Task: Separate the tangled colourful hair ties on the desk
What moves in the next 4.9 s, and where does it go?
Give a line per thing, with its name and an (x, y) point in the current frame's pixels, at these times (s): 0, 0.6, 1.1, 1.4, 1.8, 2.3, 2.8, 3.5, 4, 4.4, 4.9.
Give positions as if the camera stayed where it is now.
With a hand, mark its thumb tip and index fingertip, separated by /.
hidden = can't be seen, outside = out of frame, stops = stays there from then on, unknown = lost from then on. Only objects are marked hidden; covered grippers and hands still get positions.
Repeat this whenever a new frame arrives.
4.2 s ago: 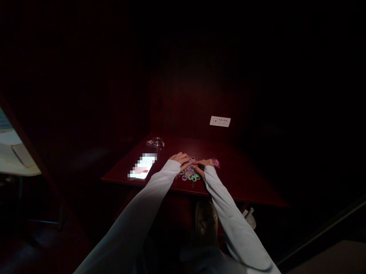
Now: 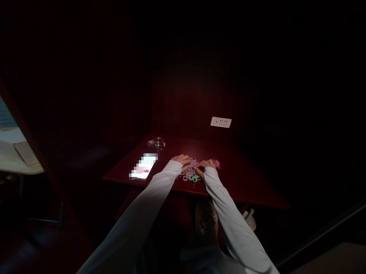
left hand: (189, 165)/(189, 165) (189, 164)/(189, 164) (189, 164)/(189, 164) (188, 164)/(189, 164) (188, 164)/(189, 164) (187, 161)/(187, 162) (185, 159)/(185, 160) (181, 154)/(181, 157) (189, 163)/(190, 163) stops

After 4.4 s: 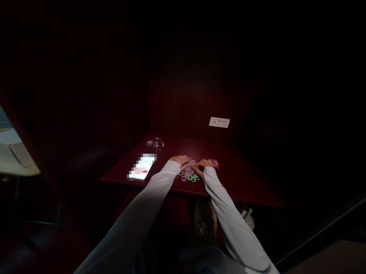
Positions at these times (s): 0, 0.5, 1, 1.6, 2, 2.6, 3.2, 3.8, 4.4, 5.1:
right hand: (192, 165)/(192, 167) (192, 166)/(192, 164) (192, 163)/(192, 165) (190, 163)/(191, 166) (191, 163)/(191, 166) (193, 163)/(194, 170) (197, 161)/(202, 170) (204, 156)/(208, 167) (194, 162)/(193, 166) (191, 164)/(191, 166)

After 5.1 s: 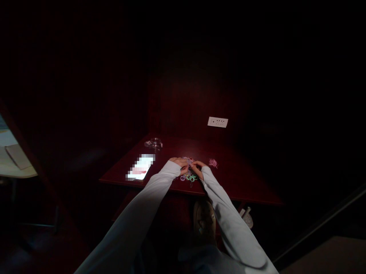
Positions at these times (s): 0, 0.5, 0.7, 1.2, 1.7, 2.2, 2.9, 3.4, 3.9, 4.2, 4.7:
small pink hair tie: hidden hidden hidden hidden (193, 164) (193, 165) (213, 159) hidden hidden hidden hidden
left hand: (187, 167)/(188, 167) (187, 167)/(189, 167) (187, 167)/(190, 166) (187, 167)/(187, 168) (187, 168)/(190, 165) (188, 166)/(191, 164) (184, 163)/(185, 163) stops
right hand: (190, 164)/(189, 166) (190, 163)/(191, 167) (190, 164)/(189, 165) (190, 164)/(191, 168) (191, 162)/(192, 168) (191, 163)/(193, 168) (213, 158)/(213, 162) (217, 159)/(216, 162) (200, 162)/(200, 164) (196, 163)/(196, 165) (196, 158)/(195, 162)

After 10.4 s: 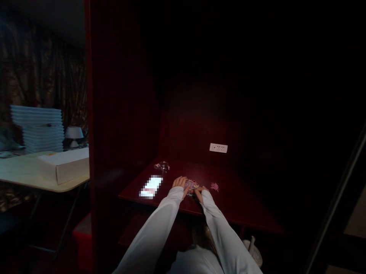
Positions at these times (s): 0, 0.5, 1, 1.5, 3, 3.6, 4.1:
left hand: (188, 186)/(189, 180) (184, 186)/(185, 181) (187, 190)/(188, 184) (185, 185)/(186, 182) (181, 184)/(182, 182) stops
right hand: (196, 186)/(192, 193) (197, 181)/(196, 184) (194, 185)/(194, 183) (191, 188)/(191, 184) (192, 184)/(189, 183) (192, 185)/(190, 187) (191, 186)/(188, 184)

